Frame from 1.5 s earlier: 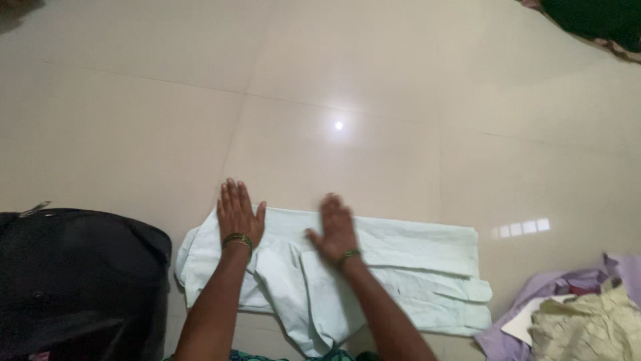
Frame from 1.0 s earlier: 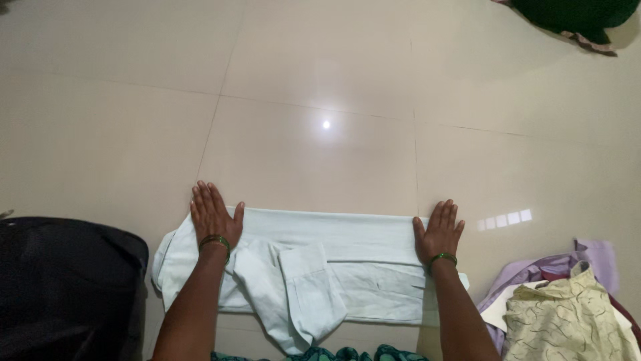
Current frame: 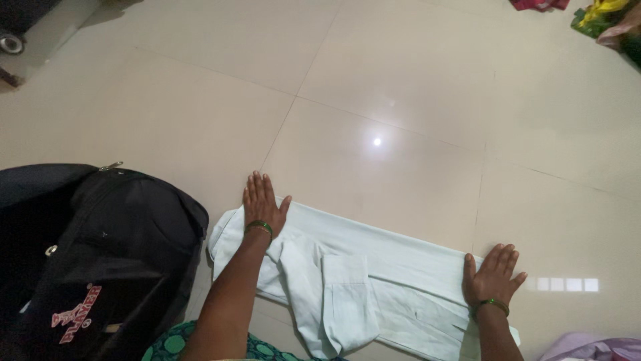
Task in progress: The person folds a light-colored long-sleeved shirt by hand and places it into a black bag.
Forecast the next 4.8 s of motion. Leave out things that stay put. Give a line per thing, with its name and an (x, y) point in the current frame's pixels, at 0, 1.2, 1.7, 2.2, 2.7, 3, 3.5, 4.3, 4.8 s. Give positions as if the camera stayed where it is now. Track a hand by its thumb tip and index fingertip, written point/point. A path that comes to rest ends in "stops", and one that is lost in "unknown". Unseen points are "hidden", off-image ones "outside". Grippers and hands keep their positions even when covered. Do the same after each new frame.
pale mint long-sleeved shirt: (353, 279) (353, 279) (353, 279) (344, 279) (337, 294) (330, 312) (327, 321) (320, 316) (329, 304)
left hand: (289, 196)/(263, 174) (290, 193)/(266, 170) (291, 191)/(268, 168) (293, 244)/(279, 216) (302, 282)/(309, 245) outside/(348, 345) outside/(344, 344) outside (263, 272)/(284, 256)
right hand: (469, 256)/(503, 245) (466, 253)/(501, 245) (479, 253)/(510, 247) (352, 268)/(357, 240) (364, 318)/(362, 282) outside outside outside outside

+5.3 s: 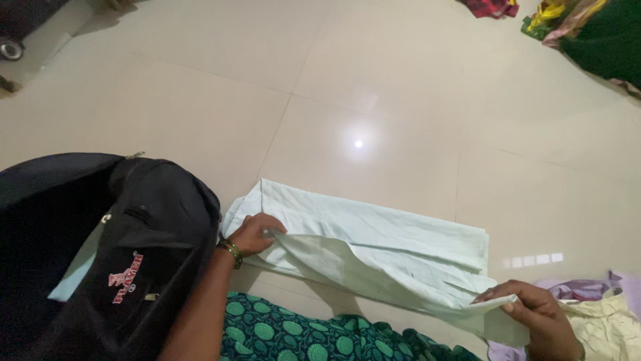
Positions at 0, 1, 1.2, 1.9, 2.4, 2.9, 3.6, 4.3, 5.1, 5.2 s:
left hand: (270, 242)/(283, 231) (276, 209)/(282, 195) (275, 206)/(278, 190) (271, 208)/(275, 187) (276, 203)/(278, 181) (281, 203)/(281, 188) (282, 203)/(280, 184) (286, 200)/(282, 180) (299, 216)/(282, 196) (312, 219)/(294, 197)
right hand: (507, 303)/(492, 297) (487, 245)/(485, 247) (491, 246)/(485, 254) (487, 249)/(484, 258) (477, 242)/(485, 250) (434, 223)/(440, 216) (350, 278)/(343, 268) (351, 283)/(349, 279) (406, 245)/(426, 224) (404, 246)/(425, 224)

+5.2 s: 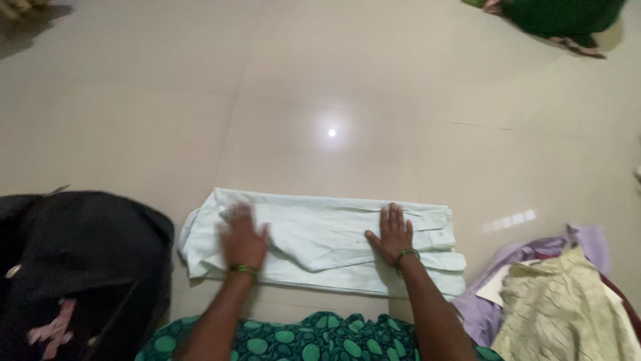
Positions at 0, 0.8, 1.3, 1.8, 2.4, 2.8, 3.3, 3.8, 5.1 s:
left hand: (267, 225)/(245, 205) (270, 220)/(247, 202) (282, 232)/(263, 208) (284, 230)/(267, 206) (284, 230)/(267, 206) (284, 230)/(266, 206) (284, 229)/(267, 204) (389, 236)/(384, 217) (279, 220)/(259, 197)
right hand: (368, 234)/(386, 209) (366, 235)/(383, 210) (366, 236)/(384, 210) (286, 252)/(293, 222) (346, 235)/(357, 205) (379, 229)/(393, 196) (389, 228)/(404, 198) stops

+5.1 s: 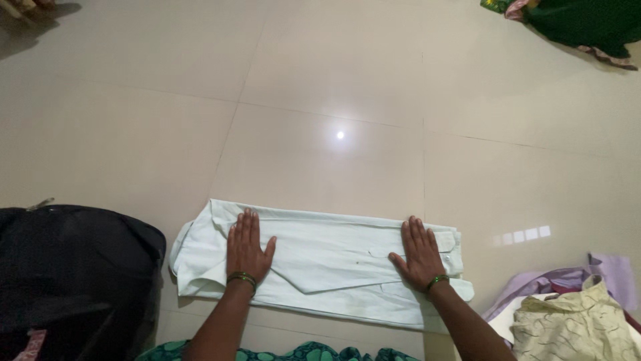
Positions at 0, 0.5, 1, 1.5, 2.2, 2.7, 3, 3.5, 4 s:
pale mint long-sleeved shirt: (320, 265) (320, 265) (320, 265) (320, 265) (320, 265) (312, 259) (310, 254) stops
left hand: (273, 238)/(253, 213) (273, 237)/(252, 212) (274, 238)/(254, 212) (272, 237)/(253, 212) (273, 236)/(254, 212) (272, 235)/(253, 211) (272, 232)/(254, 208) (279, 234)/(265, 207) (302, 269)/(294, 234)
right hand: (392, 254)/(407, 221) (335, 250)/(348, 217) (338, 259)/(339, 229) (377, 244)/(384, 216) (391, 238)/(415, 213) (450, 227)/(459, 221) (459, 251)/(476, 272) (446, 257)/(460, 267) (433, 257)/(452, 268)

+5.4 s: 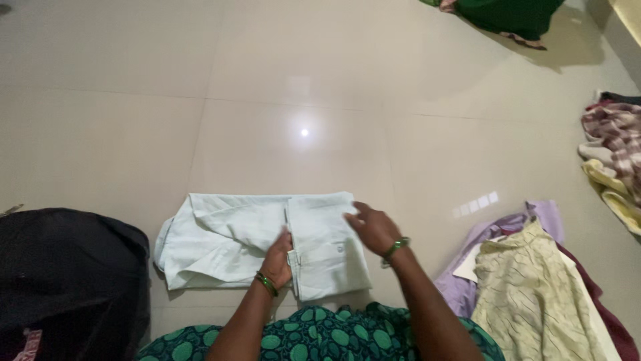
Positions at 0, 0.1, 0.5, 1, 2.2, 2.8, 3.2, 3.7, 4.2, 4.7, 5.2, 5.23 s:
pale mint long-sleeved shirt: (268, 243) (267, 241) (261, 241) (259, 239) stops
left hand: (287, 225)/(307, 225) (307, 243)/(306, 228) (297, 240)/(284, 211) (291, 229)/(283, 204) (309, 249)/(299, 220) (318, 229)/(314, 207) (310, 222)/(300, 197) (312, 243)/(299, 199) (288, 280)/(296, 209) (324, 280)/(323, 249) (292, 271)/(287, 239) (292, 270)/(287, 238)
right hand: (347, 216)/(356, 205) (365, 216)/(375, 208) (367, 220)/(377, 209) (355, 214)/(360, 208) (320, 218)/(337, 193) (370, 192)/(362, 185) (319, 224)/(334, 199) (324, 239)/(336, 199) (346, 283)/(339, 216) (344, 285)/(337, 218) (337, 281)/(337, 219) (331, 273)/(335, 217)

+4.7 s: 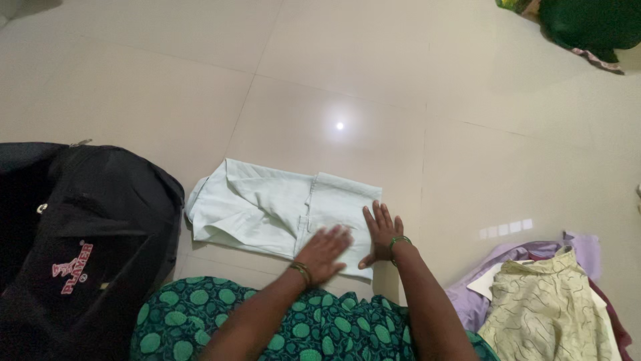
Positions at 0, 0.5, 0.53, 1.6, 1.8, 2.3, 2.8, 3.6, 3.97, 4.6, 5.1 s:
left hand: (346, 263)/(349, 234) (317, 247)/(317, 218) (317, 247)/(317, 217) (319, 242)/(320, 212) (321, 236)/(319, 208) (350, 204)/(349, 182) (342, 200)/(327, 171) (339, 198)/(325, 171) (330, 198)/(323, 172) (329, 198)/(321, 171) (323, 218)/(315, 190)
right hand: (363, 272)/(366, 208) (358, 266)/(366, 208) (353, 258)/(365, 206) (338, 258)/(339, 227) (345, 227)/(356, 200) (352, 205)/(360, 183) (344, 200)/(362, 179) (355, 196)/(386, 184) (333, 198)/(346, 180) (367, 200)/(393, 190) (371, 231)/(381, 233)

